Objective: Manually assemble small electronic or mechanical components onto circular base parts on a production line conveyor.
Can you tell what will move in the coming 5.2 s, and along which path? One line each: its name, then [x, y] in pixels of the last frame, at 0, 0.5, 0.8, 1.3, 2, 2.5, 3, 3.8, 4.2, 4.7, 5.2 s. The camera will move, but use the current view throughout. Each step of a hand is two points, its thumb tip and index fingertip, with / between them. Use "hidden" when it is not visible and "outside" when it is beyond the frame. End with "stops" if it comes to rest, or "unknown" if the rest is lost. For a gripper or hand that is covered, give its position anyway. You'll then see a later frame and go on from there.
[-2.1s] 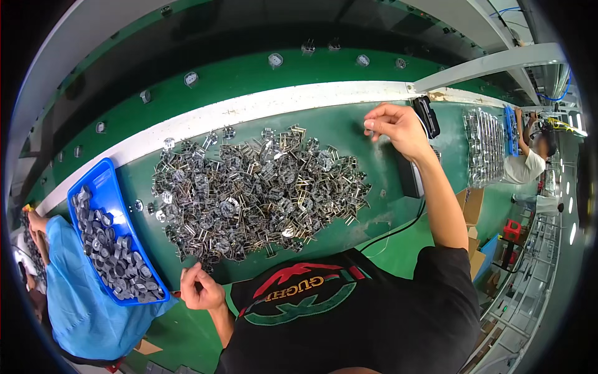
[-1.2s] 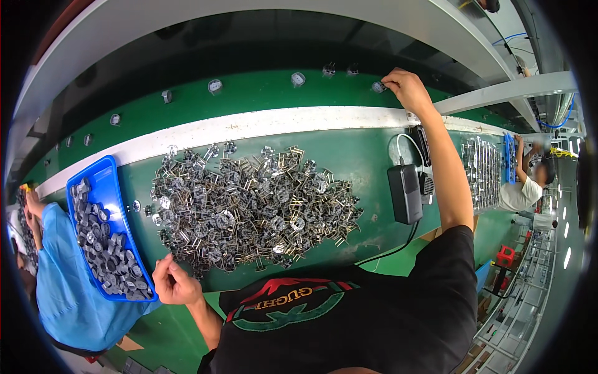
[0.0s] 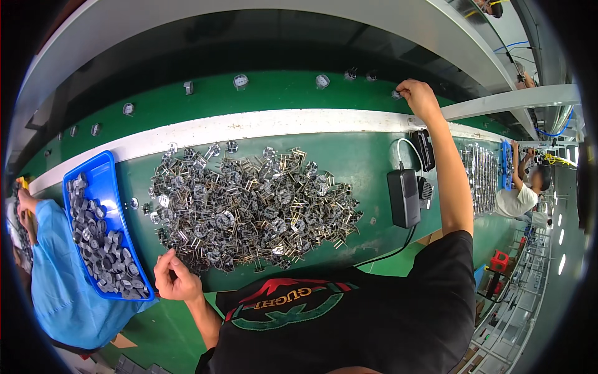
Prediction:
gray round base: [396, 94] [400, 96] [391, 106] [372, 116] [326, 143] [253, 209] [228, 213] [337, 78] [353, 81] [372, 85] [389, 90]
gray round base: [321, 81] [321, 81] [321, 81] [321, 81] [321, 81] [321, 81] [321, 81] [321, 81] [373, 82] [280, 153] [299, 189]
black insert with metal pins: hidden hidden hidden hidden [346, 187] [283, 202] hidden hidden hidden hidden hidden
black insert with metal pins: hidden hidden hidden hidden hidden hidden hidden [324, 160] [324, 159] [324, 157] [309, 181]
left hand: [169, 256]/[167, 250] [172, 256]/[169, 249] [247, 207]/[255, 193] [388, 108]/[391, 99] [328, 135]/[329, 126] [244, 219]/[243, 193] [236, 223]/[230, 198] [341, 74]/[339, 69] [367, 86]/[373, 78] [291, 169]/[286, 139] [302, 201]/[300, 173]
right hand: [403, 92]/[400, 89] [412, 100]/[402, 97] [399, 107]/[394, 103] [358, 200]/[356, 189] [348, 192]/[346, 185] [286, 201]/[293, 196] [241, 216]/[236, 207] [331, 166]/[326, 157] [324, 155]/[328, 149] [326, 158]/[330, 150] [310, 185]/[315, 180]

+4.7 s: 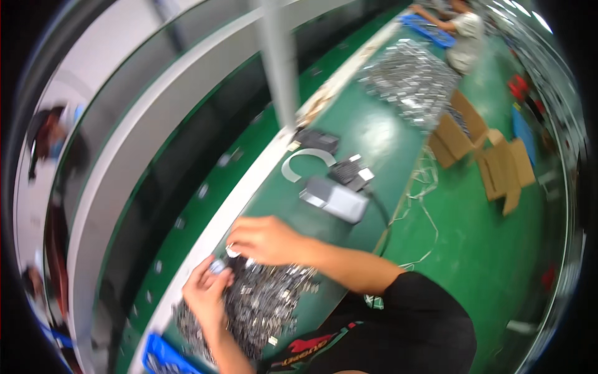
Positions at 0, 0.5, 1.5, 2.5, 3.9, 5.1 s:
gray round base: [245, 144] [259, 130] [259, 130] [259, 130] hidden hidden
gray round base: [217, 267] [219, 299] [171, 204] [221, 240] hidden hidden
gray round base: hidden [245, 136] [245, 136] [245, 136] [239, 148] [275, 227]
black insert with metal pins: [233, 251] [236, 275] hidden hidden hidden hidden
left hand: [228, 273]/[212, 256] [252, 286]/[232, 272] [167, 200]/[168, 193] [239, 249]/[239, 231] [259, 148]/[246, 151] [227, 262]/[228, 253]
right hand: [235, 249]/[232, 242] [241, 275]/[235, 273] [257, 256]/[255, 248] [246, 238]/[238, 231] [246, 214]/[253, 204] [245, 242]/[231, 227]

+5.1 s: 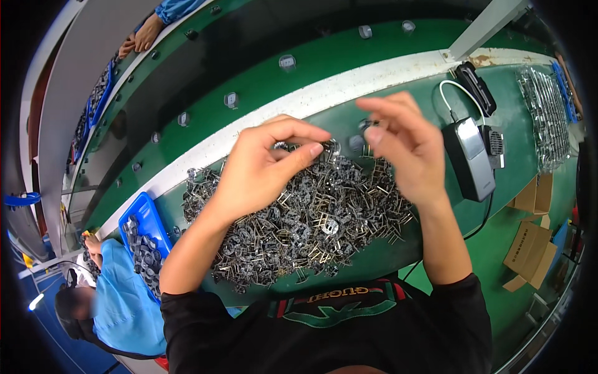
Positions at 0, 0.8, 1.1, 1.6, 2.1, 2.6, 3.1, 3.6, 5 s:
gray round base: [356, 143] [356, 143] [356, 143] [356, 143] [356, 143] [363, 137] [370, 130] [377, 120] [403, 113]
gray round base: [408, 27] [426, 22] [434, 23] [394, 96] [369, 138] [387, 124] [330, 36] [416, 20] [416, 20]
gray round base: [365, 32] [365, 32] [365, 32] [365, 32] [365, 32] [365, 32] [365, 32] [365, 32] [359, 123]
black insert with metal pins: hidden hidden hidden [375, 131] [359, 146] [378, 127] [333, 36] [416, 18] [416, 18]
left hand: [316, 148]/[323, 137] [413, 24]/[404, 12] [421, 37]/[417, 28] [339, 141]/[348, 107] [339, 165]/[345, 134] [344, 148]/[353, 117] [305, 41]/[304, 37] [343, 7]/[345, 2] [346, 115]/[365, 108]
right hand: [366, 134]/[360, 103] [327, 198]/[349, 185] [352, 141]/[358, 139] [372, 135]/[380, 131] [359, 152]/[372, 154] [371, 135]/[382, 132] [385, 133]/[389, 124] [392, 123]/[394, 102] [382, 142]/[374, 127]

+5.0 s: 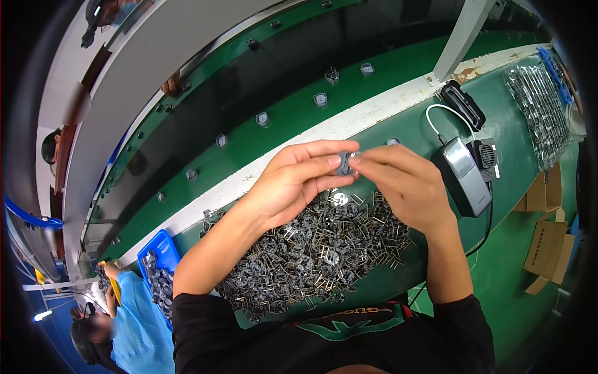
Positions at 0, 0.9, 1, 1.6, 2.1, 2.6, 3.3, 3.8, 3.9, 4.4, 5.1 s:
gray round base: [346, 164] [347, 166] [347, 164] [308, 67] hidden hidden hidden hidden hidden hidden hidden
gray round base: [367, 69] [367, 69] [367, 69] [367, 69] [367, 69] [428, 61] [366, 158] [305, 82] [294, 72] hidden hidden
gray round base: [320, 99] [320, 99] [320, 99] [320, 99] [320, 99] [320, 99] [320, 99] [320, 99] [320, 99] [320, 99] [375, 115]
black insert with metal pins: hidden hidden hidden [331, 189] [345, 172] [364, 151] [369, 160] hidden hidden hidden hidden
black insert with metal pins: hidden hidden hidden hidden hidden hidden hidden hidden [380, 195] [378, 159] [369, 153]
left hand: [336, 157]/[354, 146] [343, 175]/[347, 148] [344, 174]/[347, 148] [308, 63]/[307, 58] [352, 37]/[350, 33] [404, 73]/[404, 63] [363, 175]/[368, 148] [300, 81]/[300, 74] [290, 72]/[289, 67] [366, 61]/[350, 59] [357, 133]/[361, 110]
right hand: [371, 176]/[361, 165] [358, 165]/[370, 163] [357, 165]/[369, 162] [338, 189]/[336, 182] [347, 186]/[345, 182] [364, 156]/[376, 153] [374, 157]/[376, 149] [388, 196]/[378, 187] [386, 198]/[376, 188] [391, 173]/[380, 165] [378, 166]/[377, 154]

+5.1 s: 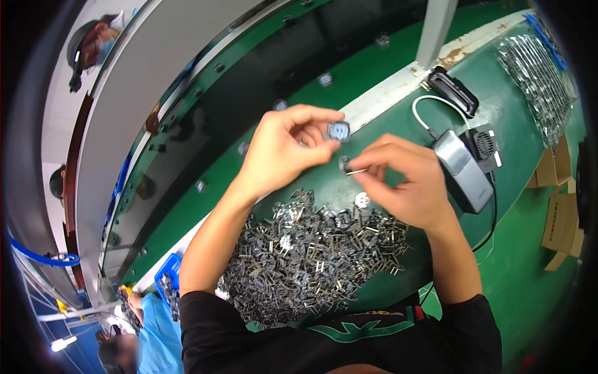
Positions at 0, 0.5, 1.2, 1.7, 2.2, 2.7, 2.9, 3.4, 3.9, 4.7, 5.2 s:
gray round base: [338, 131] [316, 194] [320, 202] [239, 113] hidden hidden hidden [267, 94] stops
gray round base: [325, 80] [325, 80] [325, 80] [325, 80] [366, 55] [365, 110] [350, 160] [313, 152] [260, 113] stops
gray round base: [280, 106] [280, 106] [280, 106] [280, 106] [280, 106] [280, 106] [280, 106] [280, 106] [280, 106] [352, 80] [327, 182]
black insert with metal pins: [347, 165] [332, 198] [331, 200] hidden hidden hidden hidden hidden hidden hidden hidden
black insert with metal pins: hidden hidden hidden hidden [351, 178] [373, 143] [358, 161] [319, 151] [260, 111] hidden hidden
left hand: [335, 144]/[338, 118] [318, 205]/[324, 174] [321, 212]/[331, 188] [237, 113]/[235, 108] [356, 56]/[332, 58] [348, 129]/[360, 102] [343, 175]/[354, 149] [309, 154]/[315, 137] [248, 105]/[247, 95] [347, 85]/[343, 71] [334, 192]/[338, 157]
right hand: [359, 177]/[355, 166] [340, 194]/[342, 187] [342, 199]/[339, 194] [357, 206]/[361, 202] [354, 178]/[359, 173] [378, 145]/[380, 134] [365, 158]/[366, 149] [360, 179]/[350, 170] [358, 203]/[355, 197] [353, 179]/[361, 171] [362, 166]/[363, 156]

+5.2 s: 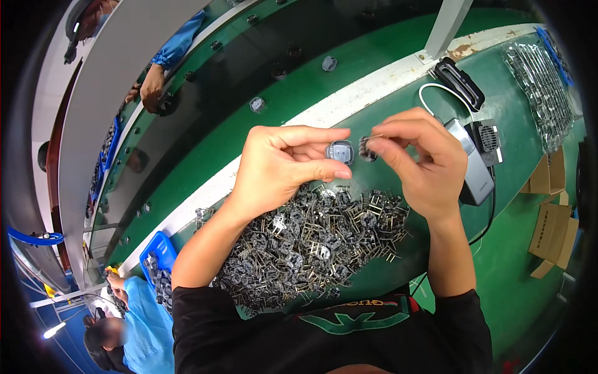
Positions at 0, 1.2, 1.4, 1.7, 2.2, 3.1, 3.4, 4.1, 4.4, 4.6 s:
gray round base: [340, 151] [256, 93] stops
gray round base: [329, 64] [329, 64] [329, 64] [385, 45] [361, 125] [252, 116] [267, 101] stops
gray round base: [257, 105] [257, 105] [257, 105] [257, 105] [257, 105] [257, 105] [257, 105] [342, 84] [349, 138] [348, 146]
black insert with metal pins: [367, 149] [256, 91] stops
black insert with metal pins: hidden [352, 173] [349, 166] [376, 143] [379, 125] [255, 115] [267, 99] stops
left hand: [339, 169]/[346, 133] [248, 76]/[244, 68] [337, 56]/[333, 39] [362, 47]/[364, 40] [344, 145]/[360, 114] [260, 116]/[263, 106] [249, 97]/[245, 88] [344, 100]/[346, 79] [356, 157]/[347, 126] [359, 164]/[346, 133]
right hand: [371, 143]/[374, 132] [358, 172]/[348, 166] [356, 167]/[348, 163] [355, 152]/[356, 147] [380, 129]/[386, 117] [352, 184]/[341, 176] [361, 184]/[345, 178] [359, 141]/[365, 135] [368, 135]/[374, 128] [362, 140]/[369, 136]

